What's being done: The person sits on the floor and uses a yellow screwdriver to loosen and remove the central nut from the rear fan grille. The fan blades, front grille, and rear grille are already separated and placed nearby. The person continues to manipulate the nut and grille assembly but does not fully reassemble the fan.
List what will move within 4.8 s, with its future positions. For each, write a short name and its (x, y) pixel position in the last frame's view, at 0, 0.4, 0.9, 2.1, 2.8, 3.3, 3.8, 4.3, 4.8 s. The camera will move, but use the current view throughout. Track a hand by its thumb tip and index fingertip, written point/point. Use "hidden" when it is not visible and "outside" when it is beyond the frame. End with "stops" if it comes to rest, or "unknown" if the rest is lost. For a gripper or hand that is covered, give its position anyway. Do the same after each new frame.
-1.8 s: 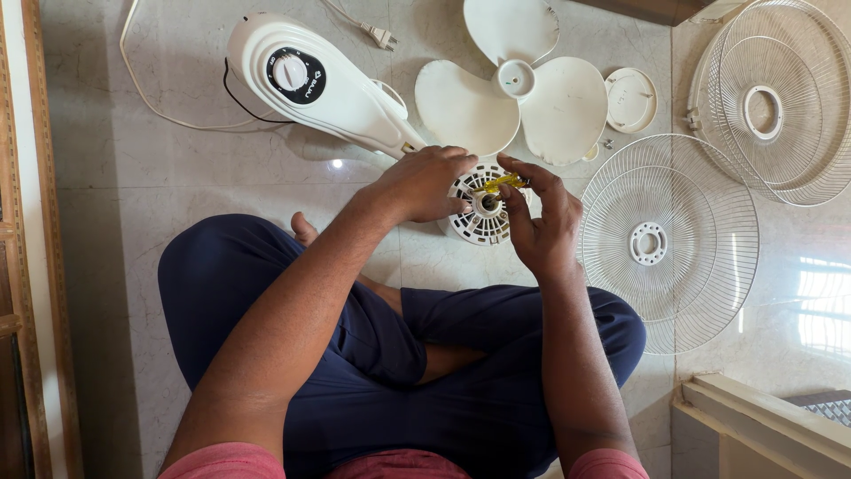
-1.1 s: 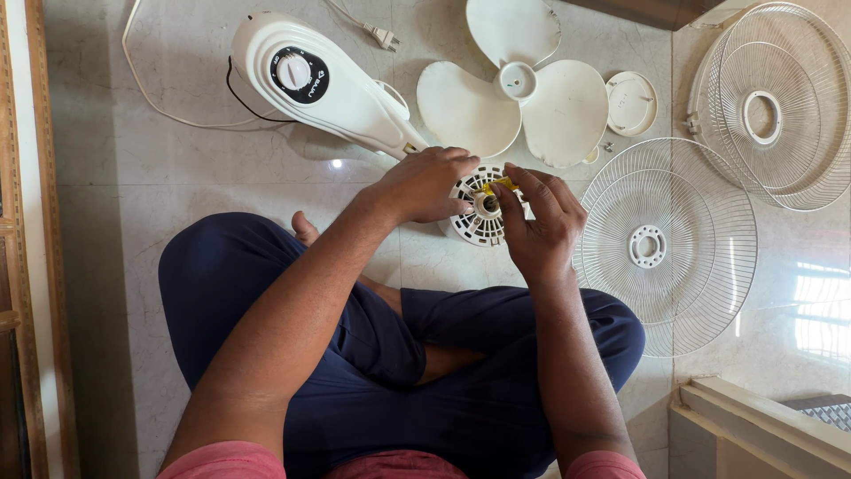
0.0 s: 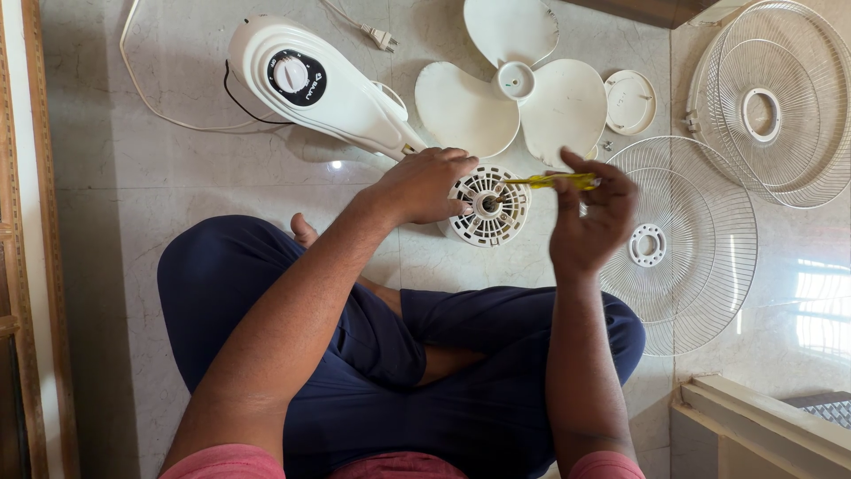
yellow screwdriver: (545, 181) (545, 181) (540, 180) (538, 182) (536, 183) (530, 182) (551, 195) (543, 199) (537, 199)
right hand: (559, 175)/(587, 166) (551, 168)/(587, 161) (544, 165)/(583, 167) (537, 165)/(581, 174) (535, 167)/(576, 172) (526, 173)/(552, 158) (548, 174)/(578, 167) (534, 175)/(569, 176) (526, 176)/(561, 173)

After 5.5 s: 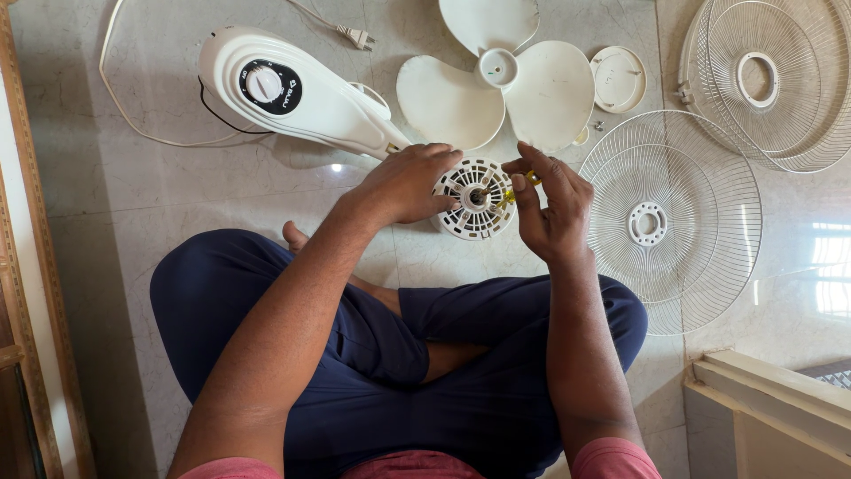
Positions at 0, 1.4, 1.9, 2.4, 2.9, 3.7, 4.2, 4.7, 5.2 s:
yellow screwdriver: (515, 192) (492, 200) (494, 198) (493, 200) (493, 199) (514, 167) (497, 175) stops
right hand: (515, 173)/(520, 145) (482, 199)/(498, 178) (483, 199)/(494, 176) (488, 199)/(489, 167) (494, 202)/(502, 152) (536, 149)/(540, 142) (503, 159)/(519, 158) (497, 161)/(517, 161) (495, 161)/(508, 146)

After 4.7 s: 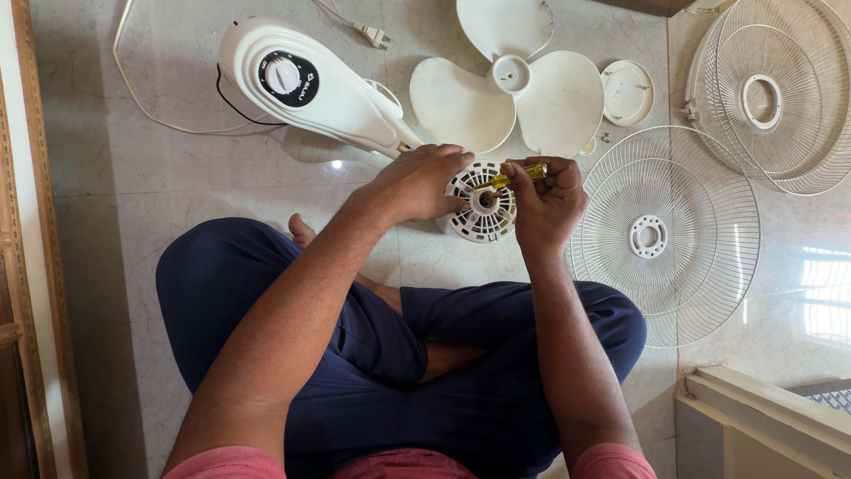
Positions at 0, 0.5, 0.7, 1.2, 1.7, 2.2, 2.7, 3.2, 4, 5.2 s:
yellow screwdriver: (507, 178) (504, 178) (504, 180) (500, 184) (499, 180) (495, 183) (493, 182) (537, 172) (533, 171) (527, 174)
right hand: (510, 164)/(531, 165) (510, 164)/(523, 150) (513, 165)/(522, 146) (501, 177)/(520, 139) (486, 180)/(506, 164) (484, 186)/(494, 166) (492, 185)/(512, 135) (542, 172)/(566, 143) (529, 168)/(558, 157) (526, 170)/(535, 149)

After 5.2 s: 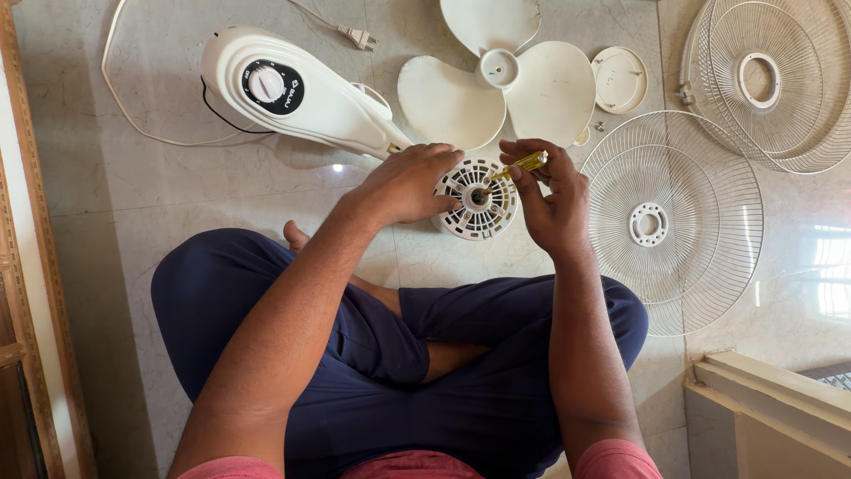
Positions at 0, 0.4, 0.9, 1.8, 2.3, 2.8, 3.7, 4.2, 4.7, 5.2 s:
yellow screwdriver: (513, 169) (514, 170) (530, 178) (518, 187) (522, 189) (505, 198) (497, 199) stops
right hand: (512, 166)/(520, 144) (521, 171)/(530, 131) (521, 172)/(544, 159) (503, 187)/(511, 172) (514, 188)/(513, 166) (489, 206)/(507, 190) (470, 207)/(502, 195) (472, 205)/(502, 194) (469, 207)/(495, 193) (479, 203)/(482, 185)

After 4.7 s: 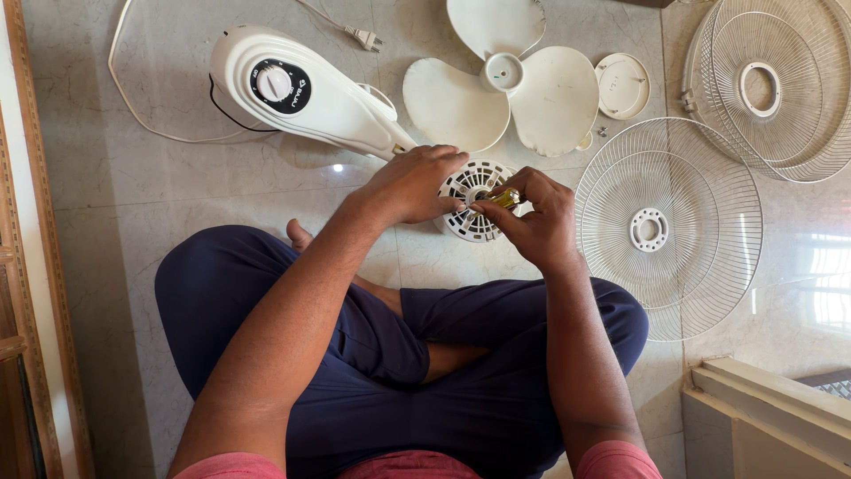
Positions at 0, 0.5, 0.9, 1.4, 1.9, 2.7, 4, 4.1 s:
yellow screwdriver: (500, 202) (501, 202) (524, 189) (549, 169) (530, 174) (525, 171) (498, 178) (496, 180)
right hand: (474, 209)/(500, 196) (485, 204)/(488, 187) (526, 178)/(532, 165) (557, 153)/(564, 157) (524, 160)/(545, 162) (521, 158)/(534, 151) (503, 179)/(525, 131) (501, 181)/(525, 129)

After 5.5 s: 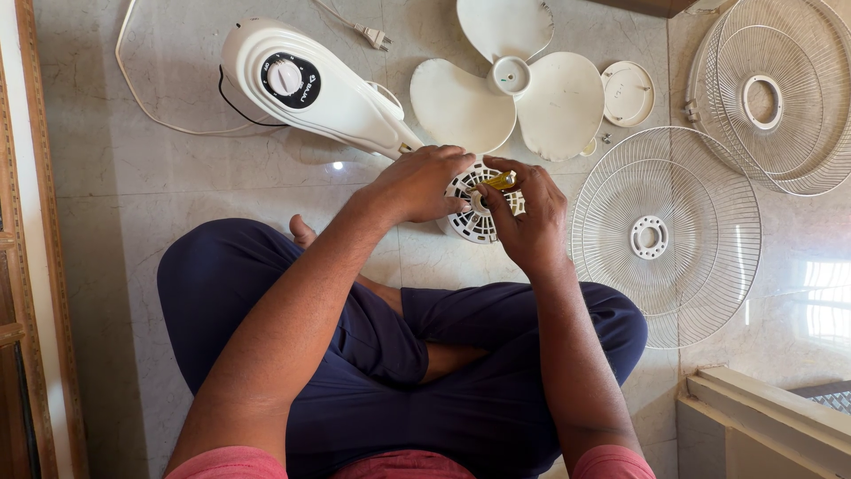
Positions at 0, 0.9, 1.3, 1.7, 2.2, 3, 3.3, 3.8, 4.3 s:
right hand: (480, 187)/(498, 161) (485, 185)/(499, 157) (482, 185)/(500, 161) (490, 183)/(498, 162) (482, 188)/(497, 169) (495, 184)/(502, 169) (501, 190)/(501, 176) (492, 184)/(506, 148) (494, 191)/(497, 174)

